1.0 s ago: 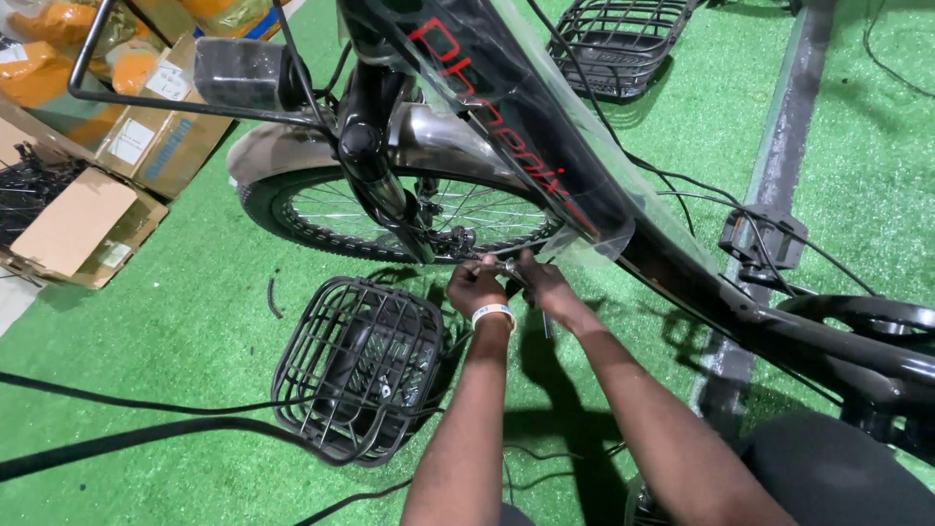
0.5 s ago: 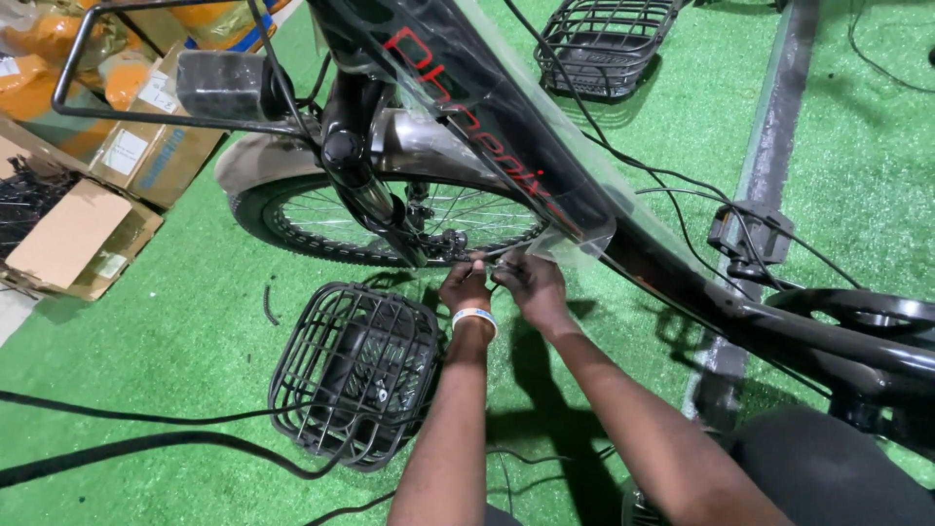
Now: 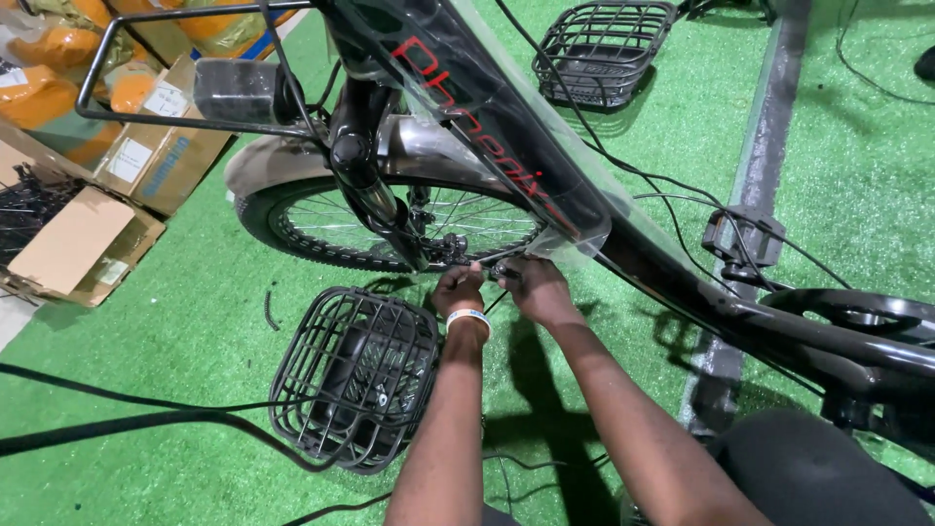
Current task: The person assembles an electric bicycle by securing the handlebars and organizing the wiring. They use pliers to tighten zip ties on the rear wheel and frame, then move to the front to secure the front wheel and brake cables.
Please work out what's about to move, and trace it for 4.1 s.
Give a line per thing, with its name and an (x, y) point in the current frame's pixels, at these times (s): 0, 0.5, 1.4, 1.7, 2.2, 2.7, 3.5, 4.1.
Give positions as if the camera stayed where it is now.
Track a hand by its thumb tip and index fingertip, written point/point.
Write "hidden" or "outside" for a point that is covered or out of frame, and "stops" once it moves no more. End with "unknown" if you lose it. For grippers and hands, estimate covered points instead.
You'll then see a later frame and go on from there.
metal pliers with dark handles: (503, 273) (501, 281) (511, 351) (530, 387) (523, 379) (540, 385) stops
left hand: (470, 266)/(460, 278) (476, 267)/(468, 264) (460, 254)/(457, 278) (464, 259)/(460, 267) (462, 259)/(460, 266) (434, 265)/(436, 258) (437, 252)/(433, 253) (439, 277)/(431, 261)
right hand: (502, 282)/(505, 267) (503, 285)/(507, 272) (519, 332)/(526, 332) (531, 354)/(539, 362) (520, 359)/(533, 366) (463, 264)/(463, 252) (466, 270)/(473, 259) (472, 302)/(463, 290)

